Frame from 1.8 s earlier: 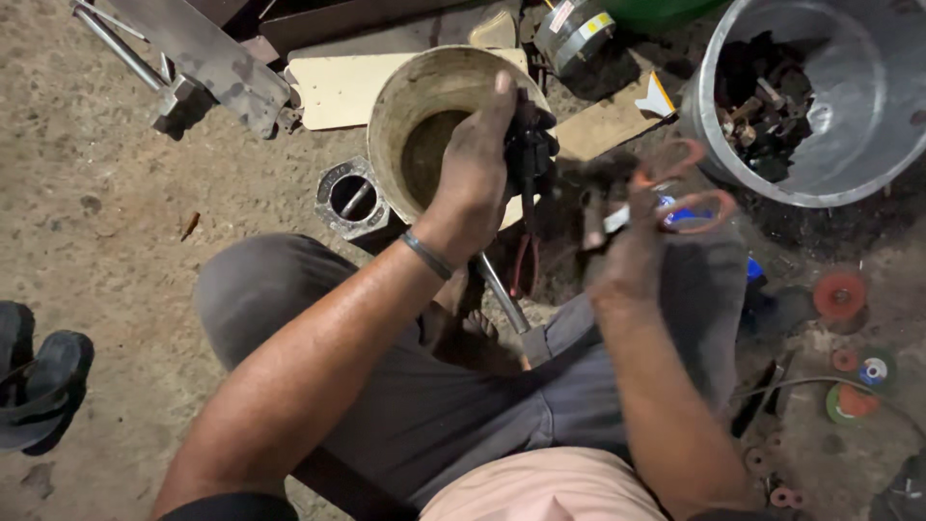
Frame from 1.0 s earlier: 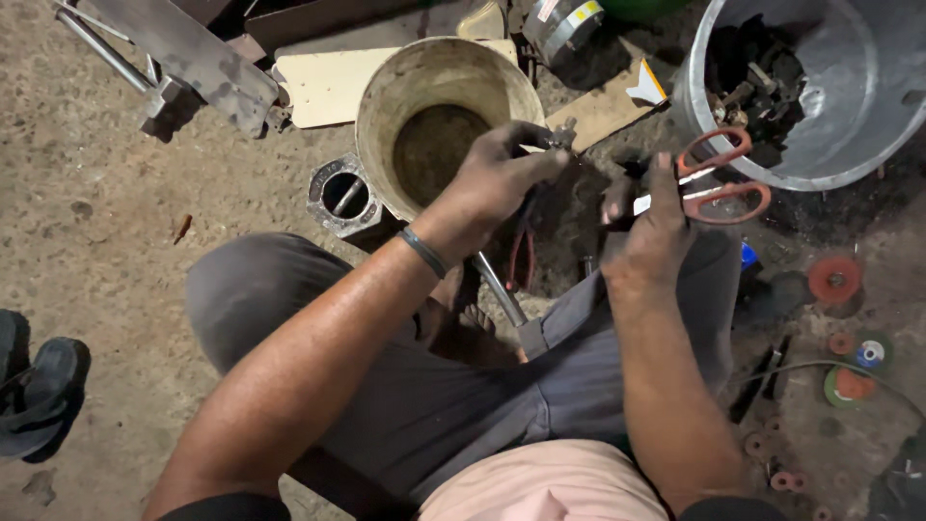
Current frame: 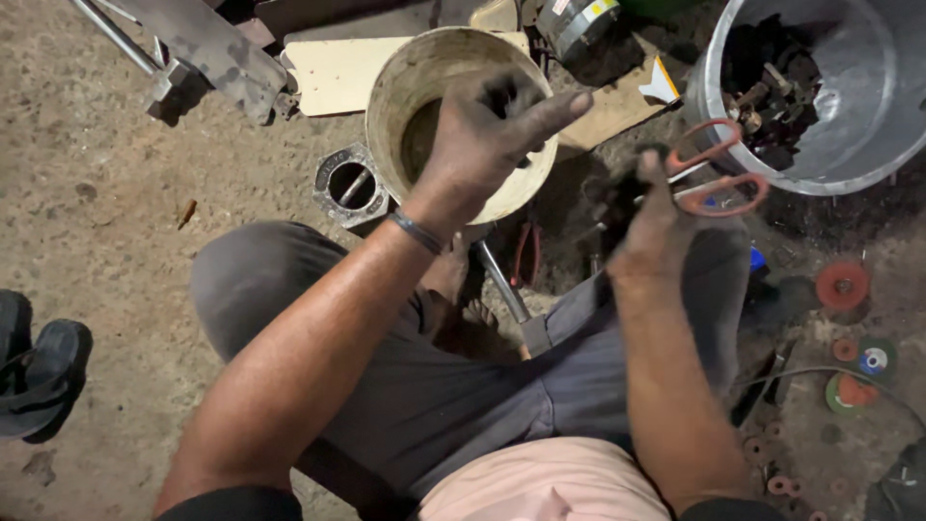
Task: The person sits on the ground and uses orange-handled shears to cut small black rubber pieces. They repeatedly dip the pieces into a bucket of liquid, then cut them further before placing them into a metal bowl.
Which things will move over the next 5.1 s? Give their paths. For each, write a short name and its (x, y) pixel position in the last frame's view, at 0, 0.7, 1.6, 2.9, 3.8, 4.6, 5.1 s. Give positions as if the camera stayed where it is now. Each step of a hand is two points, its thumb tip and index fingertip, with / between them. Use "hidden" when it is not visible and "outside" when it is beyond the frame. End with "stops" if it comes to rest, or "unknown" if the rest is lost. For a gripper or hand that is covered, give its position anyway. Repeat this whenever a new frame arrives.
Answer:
orange-handled shears: (680, 181) (592, 193) hidden hidden hidden hidden hidden
black ribbed part with metal shaft: (514, 104) (528, 100) (607, 111) (585, 89) hidden (582, 99) (548, 64)
left hand: (574, 119)/(539, 116) (541, 112)/(554, 92) (596, 121)/(604, 103) (581, 113)/(591, 79) (508, 1)/outside (516, 13)/outside (598, 92)/(568, 82)
right hand: (642, 159)/(651, 154) (610, 179)/(590, 160) (622, 163)/(626, 132) (614, 109)/(604, 84) (461, 130)/(468, 111) (596, 91)/(577, 66) (606, 92)/(635, 28)

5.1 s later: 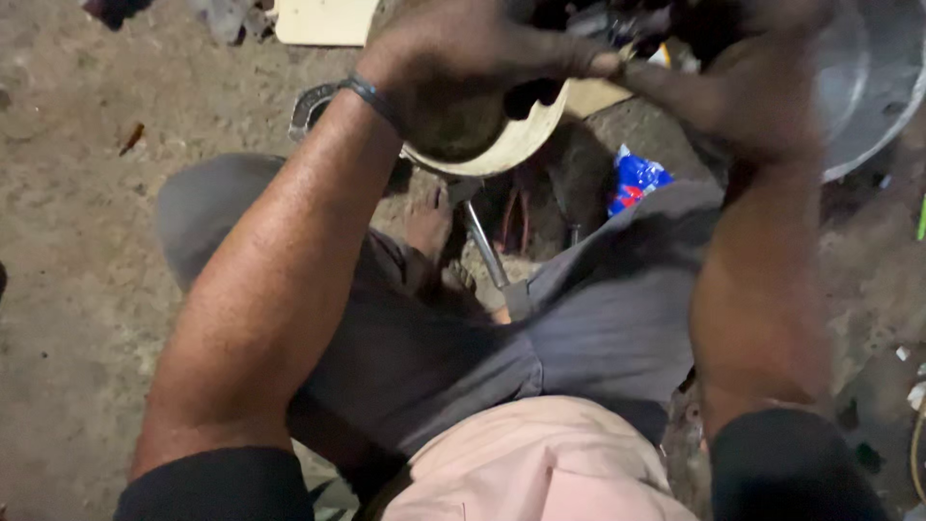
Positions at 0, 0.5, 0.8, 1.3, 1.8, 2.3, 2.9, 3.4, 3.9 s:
orange-handled shears: hidden hidden hidden hidden (652, 116) (812, 33) (722, 31) (814, 123) (754, 184)
black ribbed part with metal shaft: (557, 29) outside outside outside (607, 1) (566, 33) (584, 76) (598, 69) (598, 65)
left hand: (605, 66)/(572, 54) outside/(540, 2) outside outside (609, 63)/outside (604, 75)/outside (602, 105)/(601, 45) (603, 110)/(616, 38) (609, 112)/(629, 31)
right hand: (613, 67)/(651, 5) (543, 138)/(554, 129) (524, 198)/(531, 192) (530, 185)/(538, 178) (626, 153)/(629, 131) (725, 81)/(753, 45) (647, 83)/(669, 58) (704, 105)/(728, 86) (670, 120)/(696, 107)

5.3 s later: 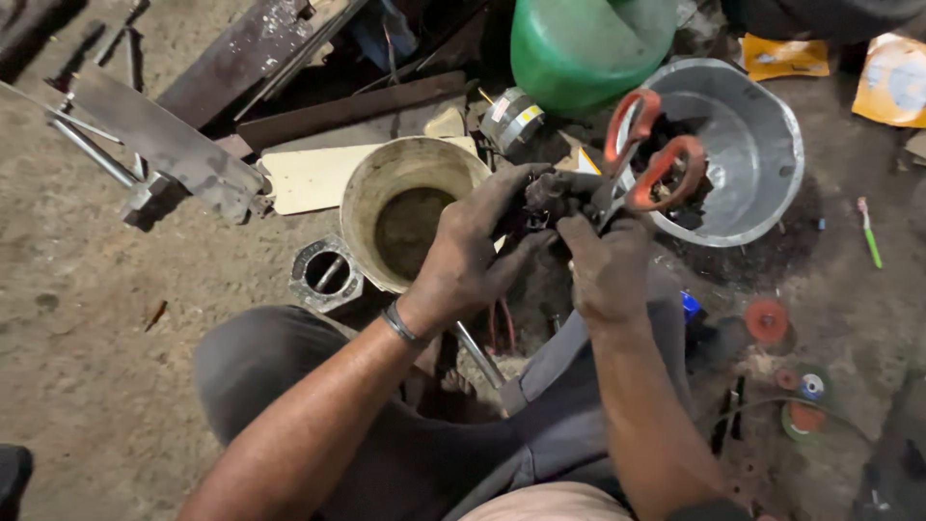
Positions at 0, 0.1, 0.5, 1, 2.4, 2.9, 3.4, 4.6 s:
orange-handled shears: (622, 195) (625, 200) (622, 217) (617, 231) (577, 236) (717, 208) (604, 214) (642, 216)
black ribbed part with metal shaft: (535, 205) (533, 205) (525, 213) (519, 200) (494, 195) (494, 192) (505, 179) (499, 176)
left hand: (540, 240)/(535, 165) (540, 238)/(535, 162) (549, 238)/(548, 190) (497, 186)/(525, 162) (513, 185)/(519, 182) (478, 163)/(509, 147) (477, 170)/(507, 160) (479, 150)/(506, 138)
right hand: (565, 219)/(561, 193) (558, 220)/(561, 197) (566, 231)/(561, 221) (568, 248)/(569, 239) (556, 231)/(554, 241) (648, 213)/(669, 202) (564, 229)/(570, 217) (606, 218)/(642, 201)

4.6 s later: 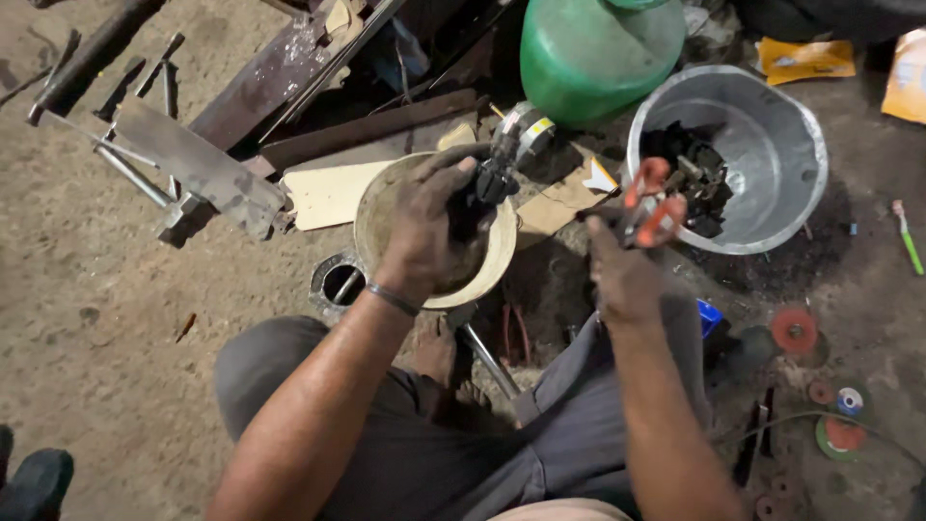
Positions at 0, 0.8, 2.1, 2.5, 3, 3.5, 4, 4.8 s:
orange-handled shears: (639, 220) (546, 265) (683, 228) (521, 196) (679, 192) (681, 255) (647, 243) (636, 239)
black ribbed part with metal shaft: (488, 185) (463, 178) (434, 150) (421, 166) (429, 179) (498, 204) (513, 215) (511, 214)
left hand: (466, 161)/(493, 149) (493, 175)/(467, 133) (438, 147)/(438, 134) (399, 136)/(419, 136) (396, 161)/(442, 152) (497, 240)/(502, 188) (513, 252)/(510, 186) (511, 246)/(517, 191)
right hand: (604, 223)/(639, 205) (524, 252)/(535, 230) (642, 197)/(646, 203) (491, 205)/(493, 195) (586, 193)/(579, 187) (584, 236)/(586, 220) (568, 228)/(573, 215) (563, 227)/(566, 215)

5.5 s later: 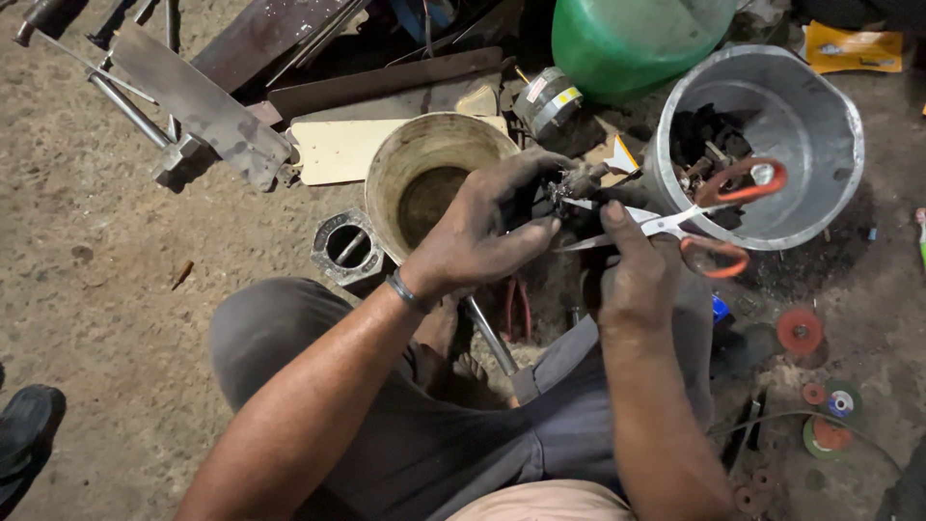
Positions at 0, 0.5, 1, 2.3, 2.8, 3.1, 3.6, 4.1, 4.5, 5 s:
orange-handled shears: (668, 223) (659, 220) (655, 211) (649, 295) (677, 213) (661, 205) (662, 244) (755, 232) (744, 245) (681, 249)
black ribbed part with metal shaft: (553, 194) (548, 191) (566, 199) (549, 189) (560, 181) (554, 178) (525, 157) (572, 202) (550, 177) (564, 190)
left hand: (544, 234)/(566, 165) (549, 228)/(566, 166) (548, 240)/(575, 174) (568, 209)/(546, 159) (577, 215)/(559, 165) (547, 176)/(548, 156) (550, 172)/(532, 140) (586, 227)/(585, 200) (565, 206)/(565, 157) (567, 217)/(572, 167)
right hand: (612, 209)/(609, 187) (615, 202)/(604, 185) (618, 203)/(603, 188) (589, 214)/(598, 202) (624, 197)/(614, 180) (594, 190)/(604, 185) (595, 218)/(603, 210) (718, 189)/(737, 175) (684, 211)/(693, 196) (612, 216)/(624, 206)

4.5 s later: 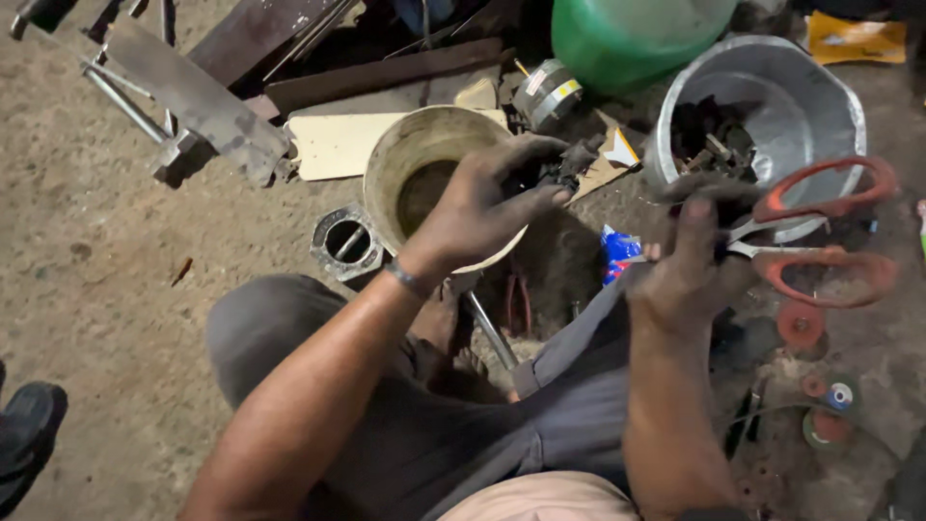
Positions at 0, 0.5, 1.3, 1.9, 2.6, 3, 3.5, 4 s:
orange-handled shears: (745, 239) (681, 243) (649, 274) (639, 217) (672, 265) (662, 211) (655, 245) (684, 217)
black ribbed part with metal shaft: (550, 171) (564, 183) (491, 127) (553, 152) (495, 132) (548, 173) (494, 138) (546, 174)
left hand: (566, 200)/(565, 150) (567, 211)/(572, 161) (515, 135)/(487, 95) (551, 176)/(549, 128) (529, 146)/(508, 112) (547, 167)/(552, 150) (534, 140)/(505, 116) (543, 155)/(553, 151)
right hand: (685, 205)/(694, 190) (612, 210)/(625, 200) (597, 243)/(588, 231) (579, 195)/(611, 170) (626, 218)/(631, 206) (619, 194)/(639, 179) (614, 214)/(615, 209) (681, 186)/(648, 183)

